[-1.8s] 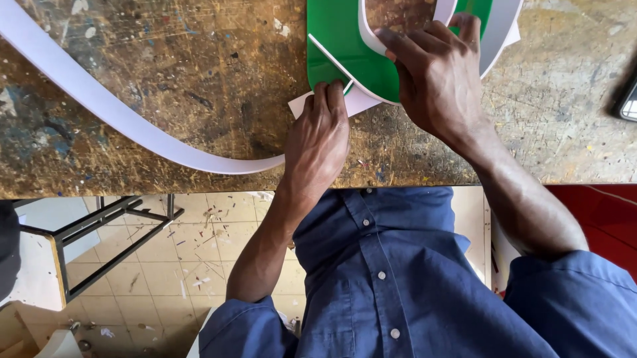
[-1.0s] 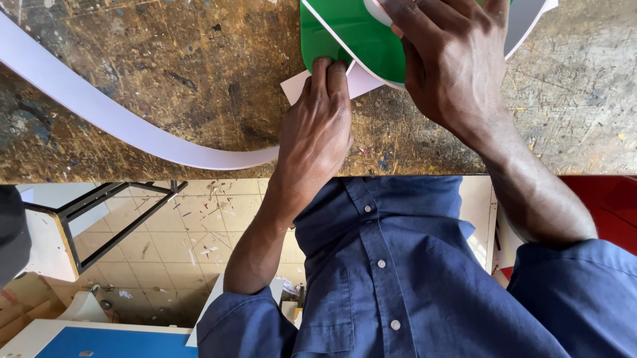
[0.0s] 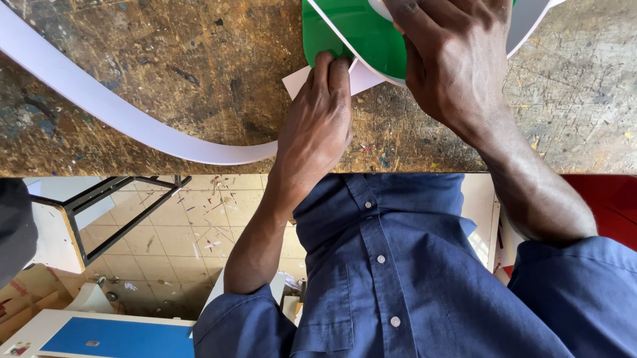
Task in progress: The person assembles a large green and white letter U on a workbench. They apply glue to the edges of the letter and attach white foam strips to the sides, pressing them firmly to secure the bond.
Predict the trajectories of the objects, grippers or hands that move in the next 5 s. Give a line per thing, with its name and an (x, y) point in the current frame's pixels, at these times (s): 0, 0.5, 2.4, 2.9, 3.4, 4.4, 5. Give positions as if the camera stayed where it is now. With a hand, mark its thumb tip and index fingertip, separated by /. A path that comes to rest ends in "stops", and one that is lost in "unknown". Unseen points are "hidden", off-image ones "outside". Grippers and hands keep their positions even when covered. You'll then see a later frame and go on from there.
green and white letter U: (378, 40) (380, 42) (379, 21) stops
long white foam strip: (114, 114) (114, 117) (80, 108) (92, 107) (131, 125) (144, 133) (132, 122)
translucent glue bottle: hidden hidden hidden outside outside (280, 21) (269, 0)
left hand: (339, 96)/(349, 70) (336, 90)/(348, 70) (336, 95)/(339, 82) (336, 90)/(341, 84) (342, 97)/(343, 90) (350, 121)/(354, 119) (349, 108)/(345, 108)

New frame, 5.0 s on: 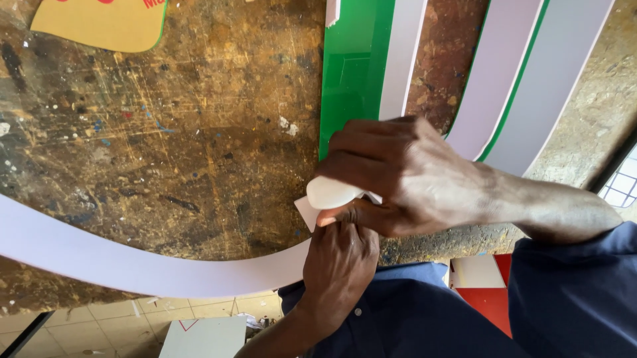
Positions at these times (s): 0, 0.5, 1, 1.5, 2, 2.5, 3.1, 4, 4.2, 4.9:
long white foam strip: (129, 268) (72, 277) (51, 298) (77, 288) (94, 284) (91, 286) (82, 289) (80, 269) (74, 260) (61, 248)
translucent glue bottle: (333, 192) (553, 180) (514, 198) (499, 214) (504, 218) (498, 246) (485, 261) (440, 265) (410, 262) (371, 219)
left hand: (364, 223)/(360, 223) (352, 216)/(361, 207) (355, 212)/(358, 203) (352, 217)/(360, 210) (349, 215)/(358, 207) (348, 214)/(360, 211) (348, 213)/(360, 212) (357, 208)/(364, 208) (357, 207)/(363, 195) (355, 211)/(359, 192)
right hand: (322, 221)/(323, 175) (538, 231)/(568, 161) (545, 238)/(511, 186) (511, 246)/(500, 203) (522, 253)/(504, 201) (497, 281)/(495, 230) (475, 298)/(480, 242) (401, 302)/(423, 258) (372, 303)/(399, 261) (350, 251)/(376, 218)

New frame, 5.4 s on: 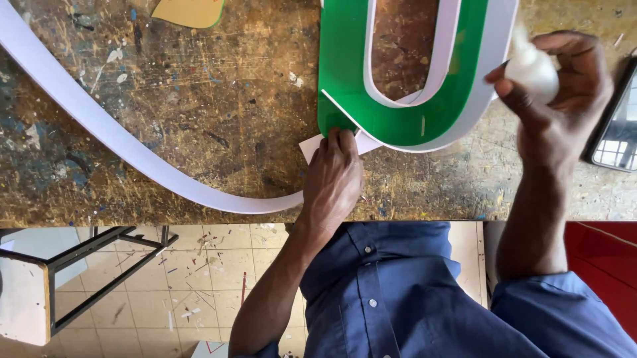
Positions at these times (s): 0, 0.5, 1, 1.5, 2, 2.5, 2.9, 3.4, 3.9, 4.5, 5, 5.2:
green and white letter U: (378, 111) (378, 111) (367, 100) (372, 105) (367, 102) (368, 101) (367, 97) (366, 95) (366, 92) (368, 98) stops
long white foam strip: (124, 141) (113, 136) (122, 146) (140, 154) (136, 155) (127, 149) (121, 148) (114, 140) (100, 132) (108, 137) (107, 144) (108, 151)
translucent glue bottle: (530, 70) (557, 24) stops
left hand: (346, 155)/(350, 147) (345, 155)/(350, 150) (348, 156)/(348, 144) (350, 156)/(350, 146) (350, 158)/(347, 141) (348, 155)/(349, 140) (347, 156)/(351, 140) (348, 156)/(351, 141) (347, 155)/(351, 143) (348, 158)/(349, 142) (343, 173)/(348, 145) (325, 181)/(332, 158)
right hand: (497, 76)/(537, 50) (552, 51)/(603, 2) (385, 132)/(365, 114) (383, 136)/(358, 126) (377, 133)/(358, 128) (379, 144)/(357, 122) (383, 147)/(354, 120) (385, 151)/(350, 120) (382, 149)/(350, 122) (374, 144)/(348, 120) (378, 144)/(350, 137) (375, 146)/(353, 142)

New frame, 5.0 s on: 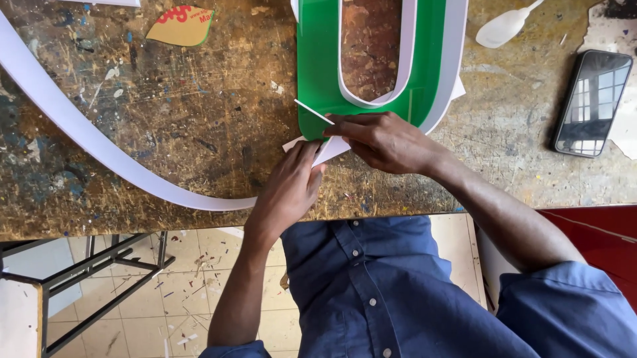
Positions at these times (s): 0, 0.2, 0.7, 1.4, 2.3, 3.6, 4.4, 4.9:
long white foam strip: (99, 144) (101, 153) (105, 157) (116, 157) (118, 153) (122, 118) (132, 112) (141, 94)
left hand: (322, 170)/(324, 144) (306, 180)/(311, 158) (297, 176)/(310, 157) (317, 164)/(321, 141) (307, 160)/(320, 139) (287, 171)/(304, 163) (298, 163)/(319, 155) (295, 157)/(322, 149)
right hand: (349, 139)/(323, 133) (347, 141)/(326, 138) (342, 139)/(327, 139) (347, 134)/(330, 134) (339, 128)/(336, 135) (369, 143)/(343, 147) (349, 156)/(360, 140) (359, 141)/(352, 141)

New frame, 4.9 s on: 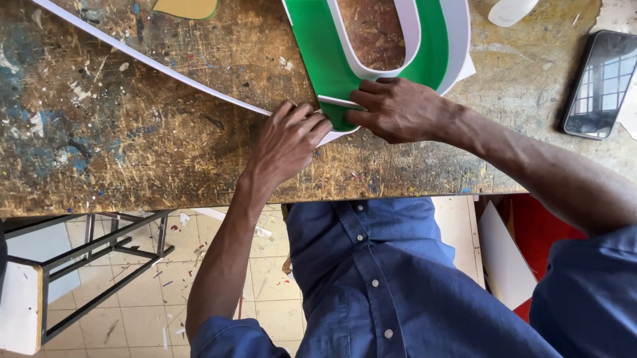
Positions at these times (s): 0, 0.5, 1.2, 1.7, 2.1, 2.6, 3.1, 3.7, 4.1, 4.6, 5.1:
green and white letter U: (350, 78) (348, 69) (350, 69) (349, 69) (350, 69) (350, 70) (348, 67) (339, 84) (342, 82) stops
long white foam strip: (149, 62) (136, 63) (139, 80) (140, 75) (147, 74) (174, 32) (197, 19) (161, 49) (187, 44) (196, 54) (199, 50)
left hand: (303, 134)/(330, 127) (320, 136)/(342, 125) (333, 134)/(344, 121) (331, 132)/(344, 121) (324, 135)/(350, 124) (271, 101)/(290, 89) (306, 110)/(328, 106) (299, 132)/(320, 125) (320, 133)/(329, 127) (329, 136)/(327, 137) (330, 136)/(327, 139)
right hand: (367, 118)/(361, 117) (370, 117)/(365, 112) (380, 108)/(366, 113) (376, 108)/(365, 112) (368, 115)/(362, 116) (368, 108)/(365, 118) (368, 104)/(350, 122) (373, 118)/(349, 132) (375, 114)/(351, 125) (366, 122)/(357, 133) (365, 122)/(357, 133)

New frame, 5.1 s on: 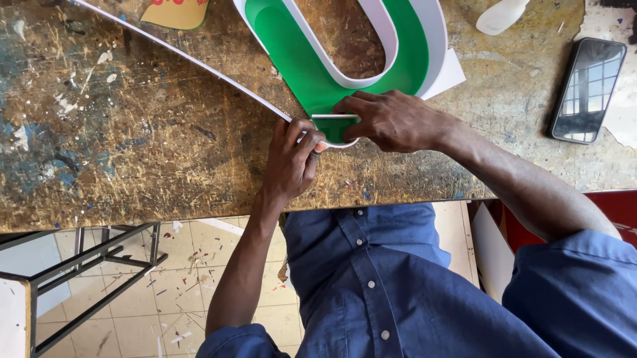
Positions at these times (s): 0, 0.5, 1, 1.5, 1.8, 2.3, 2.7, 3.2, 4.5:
long white foam strip: (189, 60) (180, 53) (181, 55) (188, 49) (186, 51) (177, 49) (189, 55) (203, 66) (217, 85)
translucent glue bottle: (502, 16) (502, 16) (502, 16) (502, 16) (502, 16) (520, 4) (434, 42) (385, 73) (355, 106)
right hand: (359, 129)/(351, 141) (359, 130)/(352, 141) (360, 122)/(353, 136) (447, 60)/(462, 54) (501, 35)/(558, 0) (500, 13)/outside (433, 53)/(448, 22) (391, 83)/(388, 49) (342, 117)/(347, 92)

